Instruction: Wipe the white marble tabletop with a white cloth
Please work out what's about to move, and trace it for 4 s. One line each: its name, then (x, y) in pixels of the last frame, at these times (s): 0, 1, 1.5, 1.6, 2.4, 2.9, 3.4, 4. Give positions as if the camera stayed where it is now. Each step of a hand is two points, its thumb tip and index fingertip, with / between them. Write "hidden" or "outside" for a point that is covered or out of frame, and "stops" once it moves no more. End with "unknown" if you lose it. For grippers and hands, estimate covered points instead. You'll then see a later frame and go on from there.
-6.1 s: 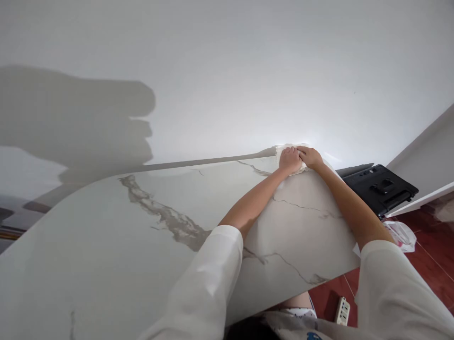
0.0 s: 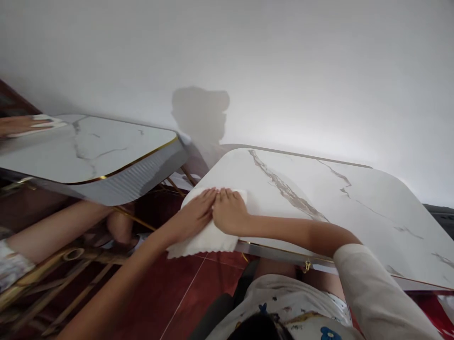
white cloth with scalloped edge: (211, 221) (250, 158) (238, 177) (229, 184) (251, 193) (259, 162) (281, 164) (255, 204)
left hand: (214, 210)/(221, 193) (250, 147)/(255, 145) (235, 165)/(242, 159) (227, 171)/(235, 164) (252, 182)/(258, 172) (263, 151)/(267, 149) (285, 156)/(288, 155) (259, 191)/(266, 181)
right hand: (215, 206)/(217, 193) (252, 146)/(252, 144) (236, 167)/(243, 158) (228, 175)/(236, 163) (256, 185)/(256, 172) (265, 154)/(264, 147) (285, 159)/(286, 151) (262, 196)/(265, 182)

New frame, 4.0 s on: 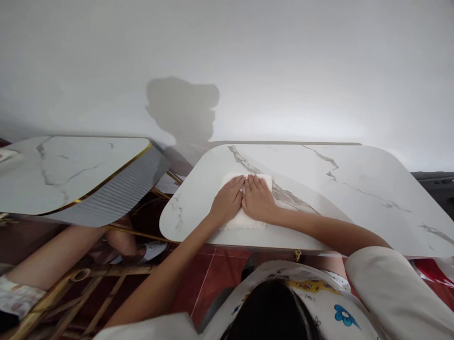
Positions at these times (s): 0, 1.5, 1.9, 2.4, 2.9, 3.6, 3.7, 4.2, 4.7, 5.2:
white cloth with scalloped edge: (245, 199) (278, 149) (287, 159) (274, 198) (306, 224) (298, 158) (296, 151) (318, 152) (320, 181) (332, 226)
left hand: (240, 189)/(247, 176) (276, 143)/(279, 140) (287, 152)/(289, 145) (273, 194)/(278, 180) (306, 219)/(308, 196) (298, 153)/(297, 145) (297, 148)/(296, 142) (320, 149)/(319, 142) (321, 179)/(321, 167) (327, 225)/(330, 199)
right hand: (243, 194)/(246, 178) (280, 145)/(279, 138) (292, 154)/(292, 145) (279, 196)/(278, 182) (316, 224)/(306, 204) (303, 152)/(297, 147) (302, 148)/(296, 143) (325, 148)/(320, 142) (326, 181)/(323, 168) (343, 223)/(333, 202)

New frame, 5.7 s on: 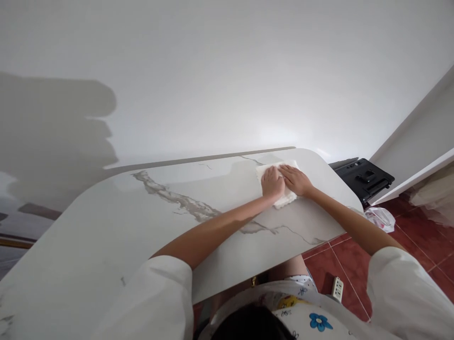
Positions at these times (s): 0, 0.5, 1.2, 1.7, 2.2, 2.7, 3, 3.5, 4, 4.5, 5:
white cloth with scalloped edge: (279, 183) (258, 159) (286, 180) (297, 227) (308, 190) (273, 159) (287, 155) (310, 183) (341, 200) (318, 161) (297, 154)
left hand: (278, 177)/(275, 166) (260, 154)/(260, 151) (286, 175)/(285, 165) (301, 229)/(294, 202) (314, 189)/(309, 174) (278, 156)/(274, 148) (294, 152)/(288, 146) (317, 182)/(311, 170) (349, 198)/(341, 184) (323, 159)/(321, 152) (300, 153)/(298, 146)
right hand: (284, 178)/(277, 169) (264, 154)/(258, 149) (290, 176)/(285, 166) (305, 223)/(293, 205) (314, 185)/(305, 174) (279, 154)/(272, 148) (293, 151)/(286, 146) (317, 179)/(310, 170) (348, 196)/(339, 185) (324, 158)/(318, 152) (302, 152)/(298, 147)

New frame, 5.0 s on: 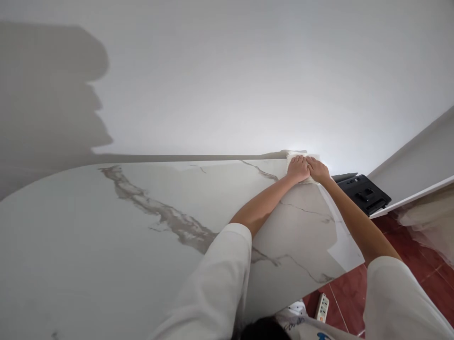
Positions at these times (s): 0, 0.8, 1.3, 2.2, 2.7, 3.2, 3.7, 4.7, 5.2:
white cloth with scalloped edge: (303, 165) (138, 172) outside outside (87, 202) (154, 176) (124, 249) (174, 212) (177, 173)
left hand: (307, 165)/(305, 157) (126, 157)/(142, 157) outside/(5, 200) outside (73, 184)/(91, 175) (150, 162)/(161, 158) (113, 231)/(136, 206) (169, 198)/(176, 189) (177, 160)/(181, 161)
right hand: (309, 164)/(304, 157) (131, 166)/(137, 158) outside outside (72, 192)/(75, 177) (150, 168)/(152, 156) (107, 251)/(126, 214) (174, 207)/(167, 189) (181, 165)/(175, 156)

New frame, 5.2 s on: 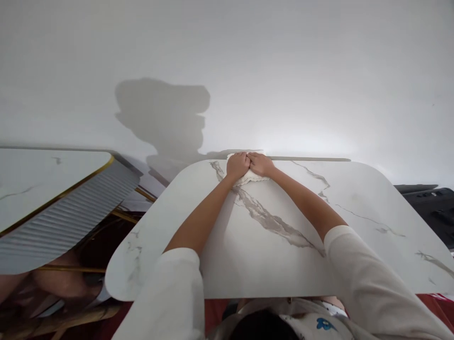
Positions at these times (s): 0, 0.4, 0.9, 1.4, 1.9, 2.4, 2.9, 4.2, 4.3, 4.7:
white cloth with scalloped edge: (246, 167) (269, 167) (263, 201) (260, 255) (284, 202) (273, 168) (296, 173) (323, 213) (317, 201) (295, 171)
left hand: (246, 158)/(248, 159) (269, 158)/(270, 157) (261, 190)/(265, 179) (257, 241)/(258, 218) (283, 192)/(282, 181) (272, 159)/(274, 159) (295, 165)/(297, 161) (320, 204)/(320, 189) (314, 192)/(316, 179) (293, 164)/(296, 158)
right hand: (249, 161)/(246, 155) (272, 162)/(269, 155) (264, 197)/(264, 182) (260, 255)/(259, 226) (285, 198)/(281, 182) (275, 164)/(272, 155) (297, 170)/(295, 160) (325, 212)/(319, 193) (319, 198)/(313, 183) (297, 168)/(293, 158)

